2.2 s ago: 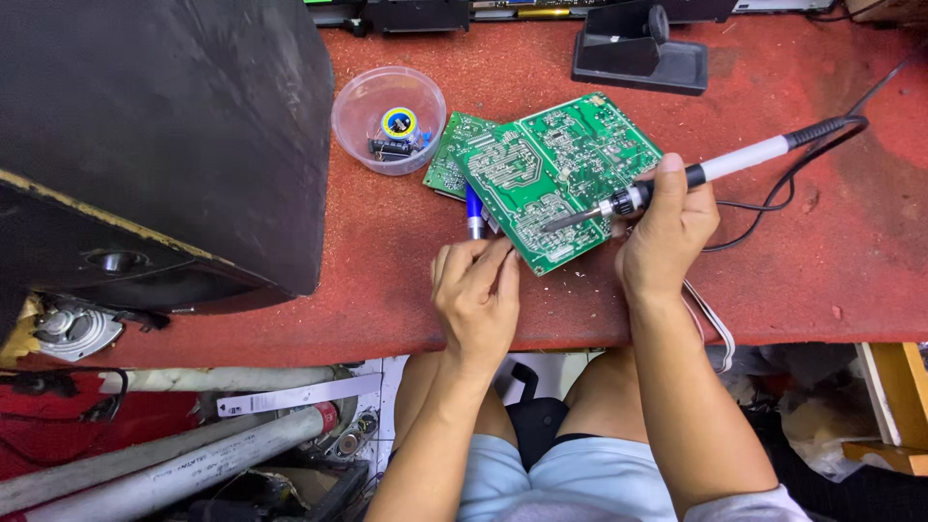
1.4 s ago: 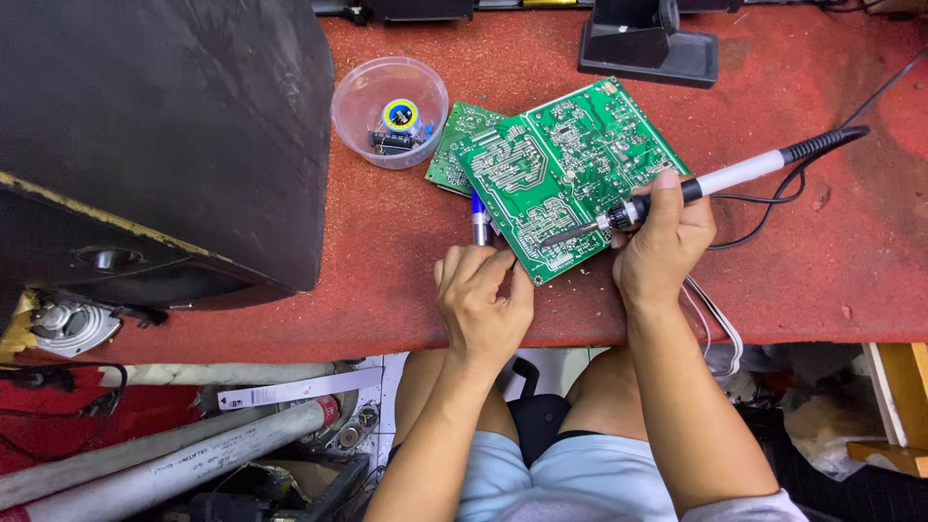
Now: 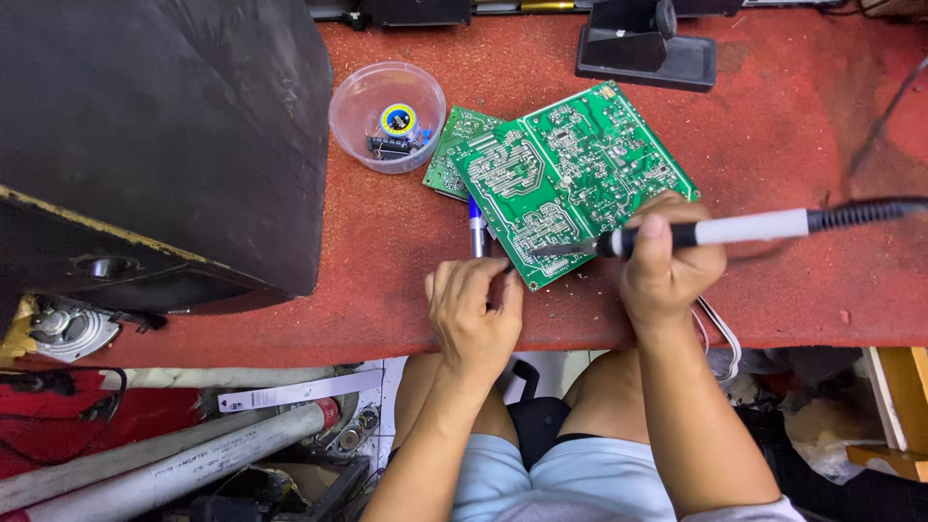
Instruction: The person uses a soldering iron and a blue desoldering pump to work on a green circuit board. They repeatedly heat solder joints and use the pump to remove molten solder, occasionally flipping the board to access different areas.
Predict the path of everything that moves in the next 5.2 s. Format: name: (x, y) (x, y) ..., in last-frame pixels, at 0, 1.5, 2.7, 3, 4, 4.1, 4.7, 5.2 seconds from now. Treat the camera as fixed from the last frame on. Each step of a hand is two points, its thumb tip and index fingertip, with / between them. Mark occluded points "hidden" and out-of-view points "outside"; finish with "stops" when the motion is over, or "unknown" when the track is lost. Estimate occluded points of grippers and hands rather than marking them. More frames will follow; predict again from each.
white and black soldering iron: (693, 233) (676, 175) (681, 179) (680, 177) (684, 177) (684, 178) (691, 181) (668, 246)
left hand: (511, 270)/(508, 263) (518, 280)/(516, 279) (519, 279)/(517, 274) (518, 278)/(517, 275) (506, 265)/(507, 259) (507, 265)/(511, 258) (507, 266)/(503, 256) (556, 232)/(553, 211)
right hand: (656, 212)/(645, 223) (651, 163)/(637, 187) (658, 165)/(639, 190) (652, 166)/(634, 189) (660, 163)/(638, 187) (662, 160)/(638, 182) (670, 167)/(640, 186) (578, 246)/(645, 183)

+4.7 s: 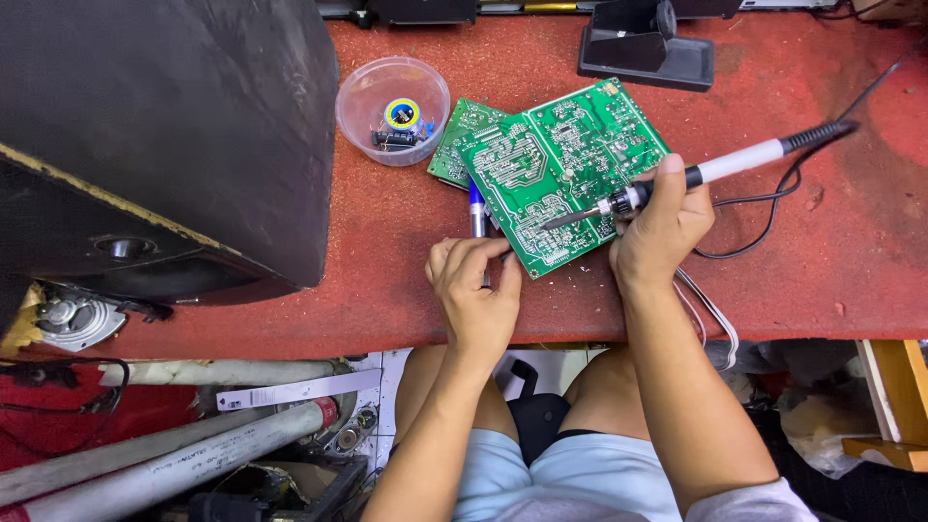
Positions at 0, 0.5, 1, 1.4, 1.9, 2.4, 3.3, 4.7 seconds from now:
white and black soldering iron: (693, 175) (673, 234) (783, 167) (803, 159) (791, 163) (704, 217) (659, 243) (691, 199)
large green circuit board: (570, 173) (590, 157) (632, 105) (652, 98) (642, 101) (595, 139) (586, 162) (575, 181)
left hand: (513, 258)/(511, 247) (563, 221)/(562, 200) (637, 151)/(640, 140) (659, 139)/(665, 137) (660, 154)/(669, 144) (571, 183)/(571, 182) (545, 217)/(540, 219) (519, 263)/(516, 258)
right hand: (673, 161)/(644, 181) (584, 236)/(650, 174) (695, 145)/(778, 104) (716, 140)/(802, 97) (705, 144)/(789, 101) (614, 199)/(700, 158) (574, 236)/(646, 184) (667, 181)/(641, 197)

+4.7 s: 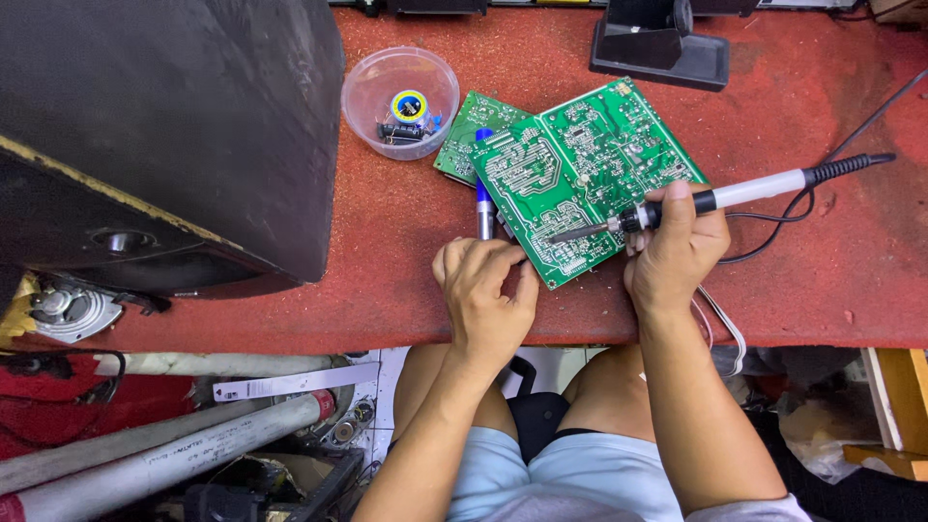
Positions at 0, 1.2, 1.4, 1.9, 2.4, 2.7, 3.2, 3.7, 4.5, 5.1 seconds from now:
blue and silver desoldering pump: (484, 210) (480, 208) (478, 208) (470, 215) (467, 217) (466, 218) (466, 221) (466, 221) (435, 228) (475, 236)
left hand: (527, 263)/(525, 258) (494, 249)/(468, 208) (490, 240)/(460, 202) (480, 251)/(460, 207) (474, 251)/(455, 209) (469, 249)/(454, 207) (470, 252)/(451, 209) (471, 250)/(450, 209) (446, 253)/(457, 222) (396, 265)/(501, 248)

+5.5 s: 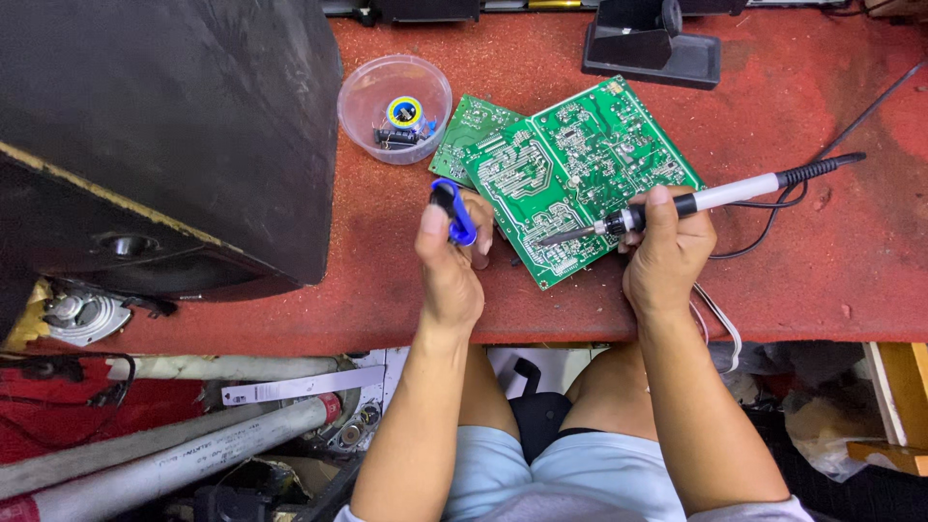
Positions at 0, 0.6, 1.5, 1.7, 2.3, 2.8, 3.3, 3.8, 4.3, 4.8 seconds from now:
white and black soldering iron: (686, 203) (689, 202) (689, 203) (688, 202) (683, 204) (683, 199) (680, 201) (680, 199) (682, 196) (683, 176)
large green circuit board: (580, 180) (581, 179) (581, 178) (582, 177) (582, 178) (582, 178) (581, 178) (581, 177) (584, 177) (590, 157)
blue and silver desoldering pump: (460, 226) (474, 223) (464, 232) (465, 232) (462, 229) (463, 228) (463, 227) (467, 226) (463, 201) (486, 139)
left hand: (425, 208)/(479, 244) (474, 224)/(457, 177) (448, 230)/(487, 231) (450, 231)/(488, 231) (444, 225)/(486, 228) (449, 226)/(487, 230) (448, 224)/(488, 230) (455, 224)/(492, 231) (450, 184)/(487, 208) (458, 103)/(508, 133)
right hand: (660, 188)/(639, 202) (662, 188)/(640, 201) (661, 188)/(640, 202) (657, 187)/(638, 202) (644, 191)/(636, 208) (656, 183)/(636, 202) (651, 185)/(633, 203) (649, 186)/(633, 203) (653, 181)/(636, 199) (655, 156)/(636, 176)

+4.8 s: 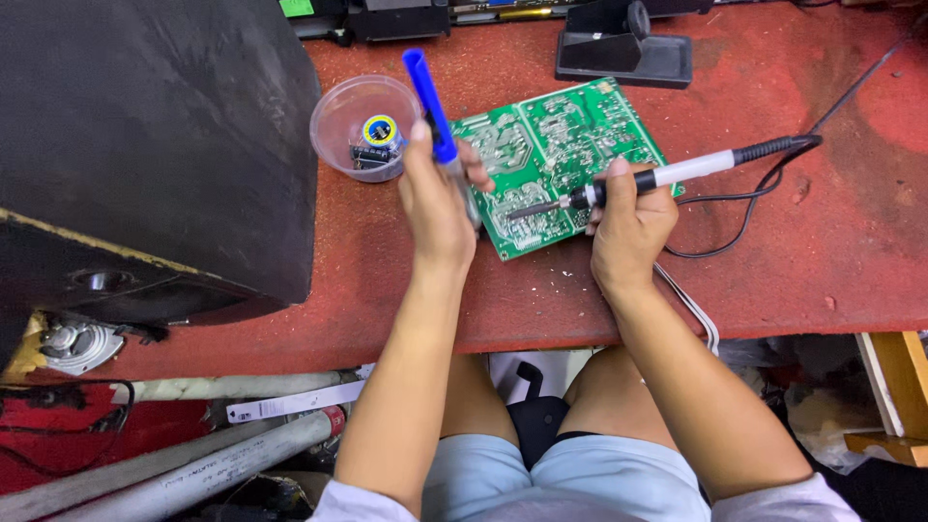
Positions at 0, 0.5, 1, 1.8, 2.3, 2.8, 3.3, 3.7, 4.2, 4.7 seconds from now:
white and black soldering iron: (648, 180) (665, 140) (641, 142) (640, 148) (640, 149) (643, 153) (642, 157) (644, 155) (643, 157) (642, 163)
blue and silver desoldering pump: (447, 157) (436, 163) (437, 167) (429, 171) (425, 173) (410, 179) (390, 172) (395, 174) (411, 170) (415, 168)
left hand: (415, 124)/(470, 149) (412, 152)/(466, 159) (424, 166)/(466, 168) (413, 177)/(460, 168) (407, 179)/(455, 170) (384, 190)/(437, 164) (359, 181)/(404, 155) (357, 180)/(394, 147) (361, 181)/(409, 143) (370, 175)/(416, 140)
right hand: (620, 161)/(603, 182) (639, 121)/(621, 145) (614, 128)/(598, 153) (615, 134)/(599, 157) (610, 133)/(598, 156) (614, 138)/(608, 159) (617, 141)/(613, 162) (613, 143)/(606, 165) (611, 144)/(604, 168) (606, 150)/(604, 165)

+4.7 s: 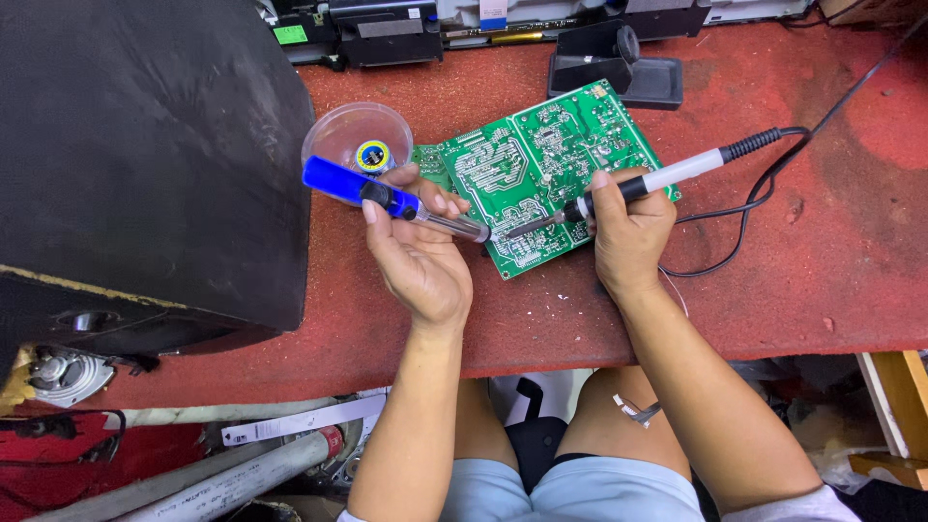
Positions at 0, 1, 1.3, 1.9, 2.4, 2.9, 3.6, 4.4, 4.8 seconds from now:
blue and silver desoldering pump: (405, 206) (418, 218) (432, 235) (441, 234) stops
left hand: (362, 207)/(408, 170) (422, 190)/(420, 179) (451, 227)/(405, 190) (490, 252)/(489, 245) (485, 256)/(485, 255) (485, 258)/(485, 255) (487, 257)/(489, 248) stops

